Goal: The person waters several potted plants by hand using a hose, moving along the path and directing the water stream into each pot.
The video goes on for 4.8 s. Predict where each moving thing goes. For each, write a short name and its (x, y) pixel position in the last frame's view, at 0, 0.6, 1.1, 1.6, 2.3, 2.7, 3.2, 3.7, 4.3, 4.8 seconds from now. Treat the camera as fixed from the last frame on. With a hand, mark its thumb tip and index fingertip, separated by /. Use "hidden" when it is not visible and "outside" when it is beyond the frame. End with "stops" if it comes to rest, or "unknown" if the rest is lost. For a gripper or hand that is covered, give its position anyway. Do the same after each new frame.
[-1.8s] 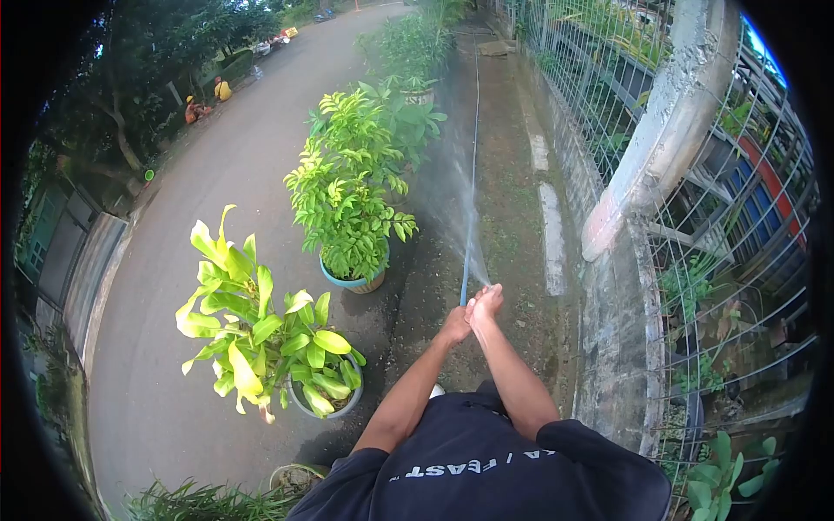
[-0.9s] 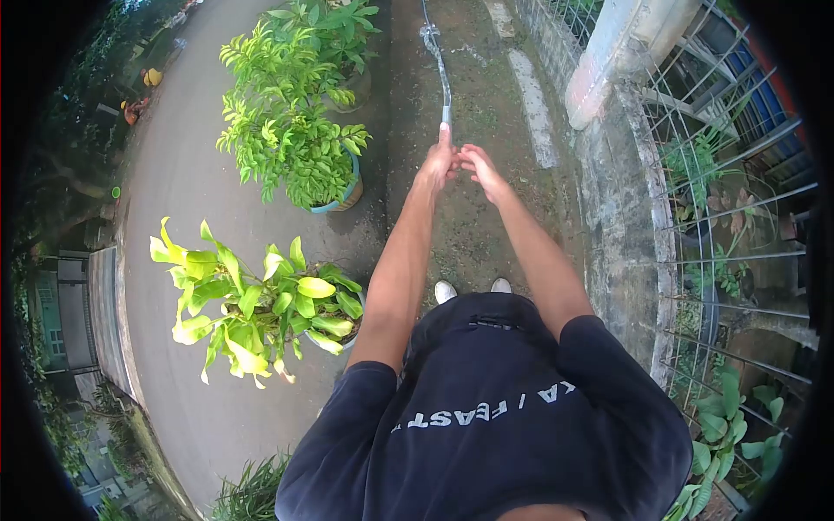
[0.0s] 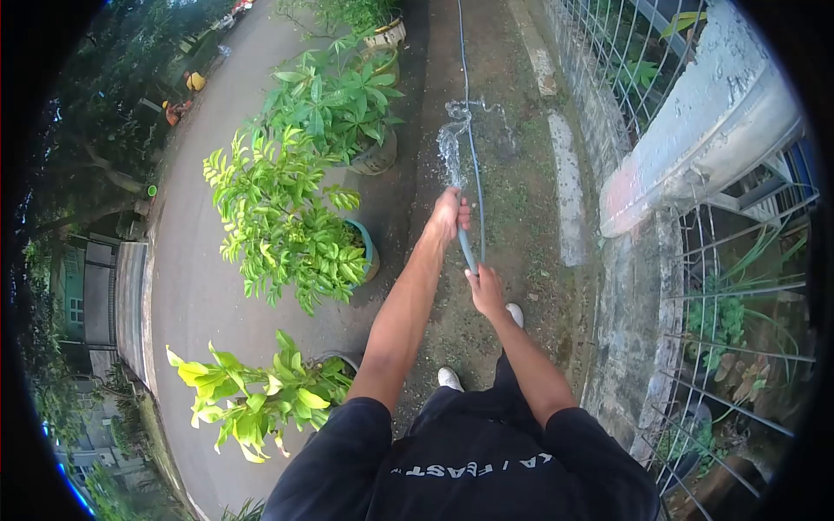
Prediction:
blue-grey garden hose: (467, 250) (430, 253) (410, 284) (376, 296) (404, 335) (371, 351) (398, 388) (413, 451) (391, 467) (393, 477)
left hand: (455, 187)/(461, 201) (367, 220)/(377, 231) (330, 265)/(339, 278) (235, 367)/(249, 390) (252, 360)/(264, 370) (226, 388)/(239, 395) (254, 405)/(267, 412) (272, 461)/(284, 469) (269, 468)/(279, 475) (279, 468)/(289, 474)
right hand: (466, 272)/(475, 273) (454, 262)/(459, 256) (441, 277)/(443, 263) (409, 195)/(425, 192) (520, 299)/(535, 303) (484, 326)/(499, 324) (510, 353)/(522, 347) (512, 399)/(528, 393) (483, 415)/(502, 410) (474, 436)/(495, 431)

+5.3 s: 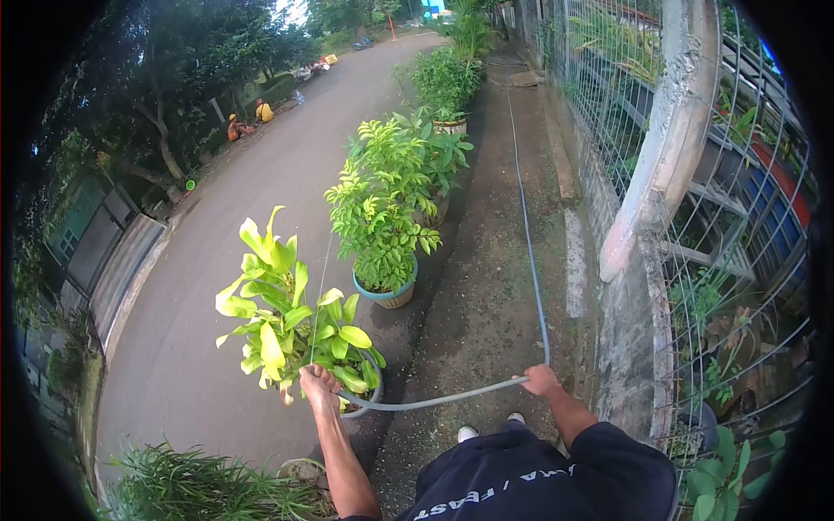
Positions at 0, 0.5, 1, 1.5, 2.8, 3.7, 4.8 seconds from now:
blue-grey garden hose: (434, 401) (436, 404) (443, 404) (440, 403) (425, 403) (425, 400) (449, 393)
left hand: (303, 364)/(316, 373) (312, 370)/(322, 378) (306, 378)/(322, 387) (309, 380)/(324, 388) (296, 388)/(308, 396) (299, 384)/(311, 392) (396, 318)/(402, 319)

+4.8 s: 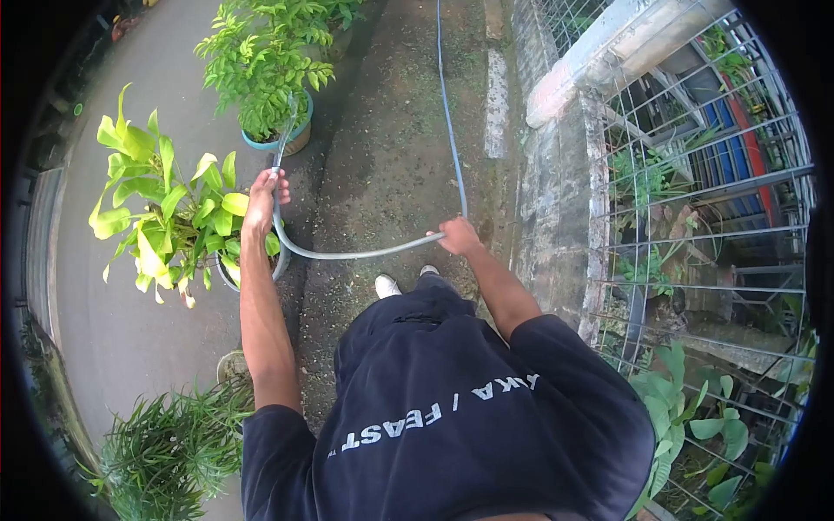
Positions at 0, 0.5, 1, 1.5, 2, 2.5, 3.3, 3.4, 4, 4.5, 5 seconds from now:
blue-grey garden hose: (352, 255) (371, 258) (406, 237) (404, 242) (408, 241) (418, 231) (421, 243) (422, 242) (402, 210) (315, 235) (282, 271)
left hand: (274, 172)/(283, 172) (310, 144)/(308, 162) (342, 122)/(341, 137) (326, 125)/(325, 146) (363, 119)/(353, 138) (434, 101)/(414, 111) (426, 117)/(408, 126) (429, 115)/(412, 124) (428, 45)/(402, 58) (307, 60)/(292, 81) (246, 85)/(241, 104)
right hand: (429, 234)/(447, 237) (444, 241)/(459, 243) (468, 230)/(482, 234) (466, 232)/(479, 234) (470, 229)/(482, 232) (462, 231)/(475, 235) (464, 235)/(478, 238) (465, 234)/(478, 237) (458, 217)/(470, 224) (400, 241)/(417, 251) (365, 281)/(383, 290)

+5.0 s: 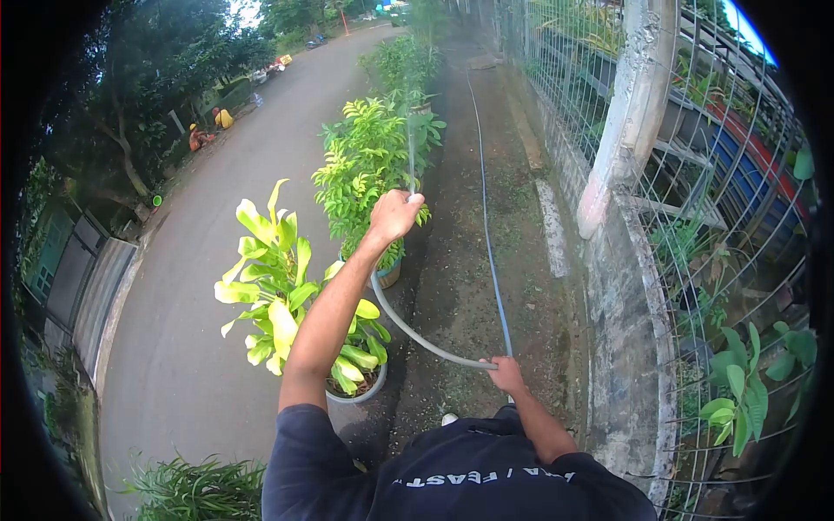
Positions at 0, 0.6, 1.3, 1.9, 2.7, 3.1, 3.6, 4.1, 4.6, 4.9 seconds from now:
blue-grey garden hose: (424, 343) (424, 346) (421, 341) (416, 340) (401, 329) (389, 328) (393, 340) (406, 343) (439, 361) (463, 371)
left hand: (419, 198)/(408, 212) (417, 205)/(406, 218) (413, 197)/(402, 212) (415, 199)/(403, 213) (418, 198)/(408, 212) (421, 203)/(411, 217) (427, 226)/(418, 238) (444, 229)/(433, 240) (476, 229)/(460, 246) (497, 238)/(480, 252)
right hand: (481, 362)/(494, 371) (483, 366)/(495, 376) (481, 364)/(492, 373) (477, 362)/(490, 373) (455, 285)/(472, 296) (420, 285)/(436, 284) (423, 281)/(434, 289) (433, 290)/(446, 295) (479, 305)/(487, 315) (504, 313)/(510, 322)

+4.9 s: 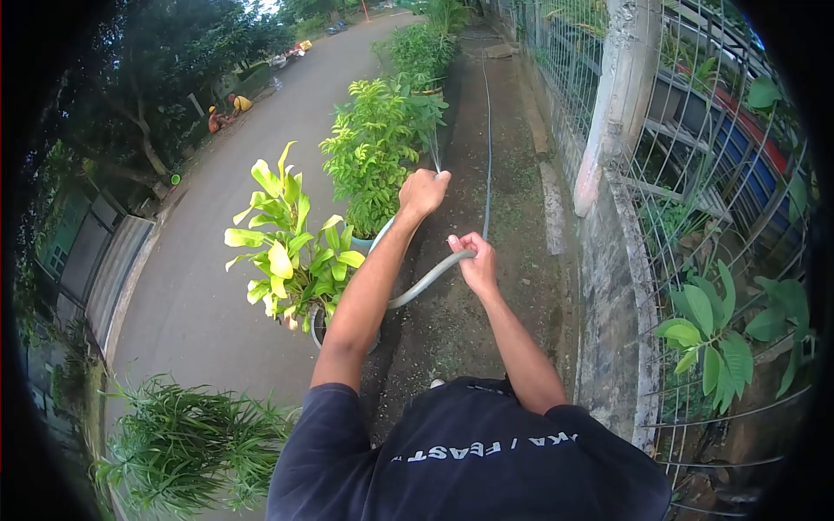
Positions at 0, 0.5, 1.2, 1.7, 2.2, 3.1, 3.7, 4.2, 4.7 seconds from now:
blue-grey garden hose: (414, 290) (425, 318) (358, 365) (334, 391) (330, 402) (327, 410) (343, 428) (366, 454) (381, 477)
left hand: (445, 173)/(434, 189) (463, 198)/(451, 210) (384, 245)/(381, 255) (347, 278)/(349, 282) (344, 299)/(343, 303) (342, 313)/(344, 315) (354, 331)/(354, 331) (386, 351)/(379, 348) (400, 381)/(391, 375)
right hand: (451, 238)/(460, 251) (472, 255)/(478, 271) (400, 313)/(410, 330) (369, 345)/(382, 358) (361, 361)/(376, 373) (357, 373)/(371, 386) (377, 388)/(390, 399) (413, 407)/(424, 412) (424, 434)/(436, 438)

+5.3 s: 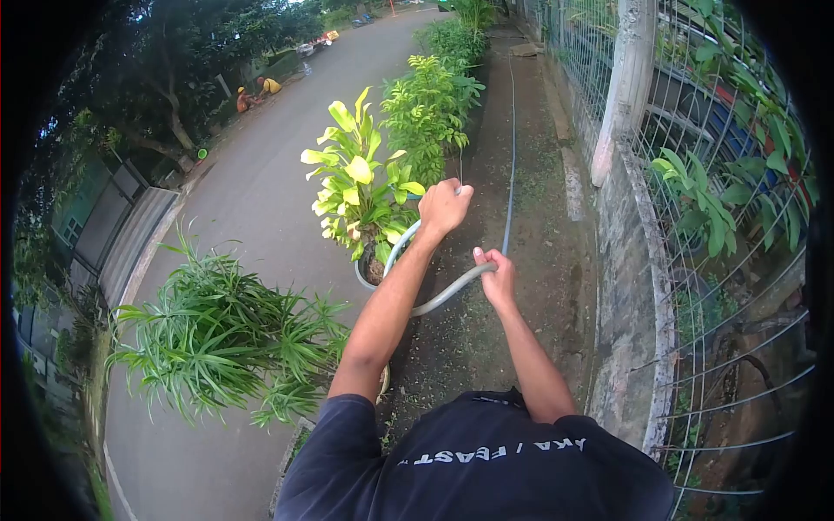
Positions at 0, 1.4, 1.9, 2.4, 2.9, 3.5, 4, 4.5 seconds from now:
blue-grey garden hose: (435, 302) (380, 344) (380, 352) (379, 352) (378, 350) (377, 349) (380, 345) (386, 350)
left hand: (466, 189)/(457, 197) (405, 236)/(402, 240) (406, 242)/(401, 246) (406, 243)/(401, 247) (404, 240)/(400, 244) (402, 238)/(399, 240) (418, 247)/(414, 247) (435, 254)/(428, 254)
right hand: (476, 249)/(483, 266) (421, 296)/(430, 312) (424, 303)/(434, 317) (424, 303)/(433, 318) (424, 301)/(433, 316) (423, 298)/(432, 314) (421, 304)/(430, 317) (420, 317)/(430, 330)

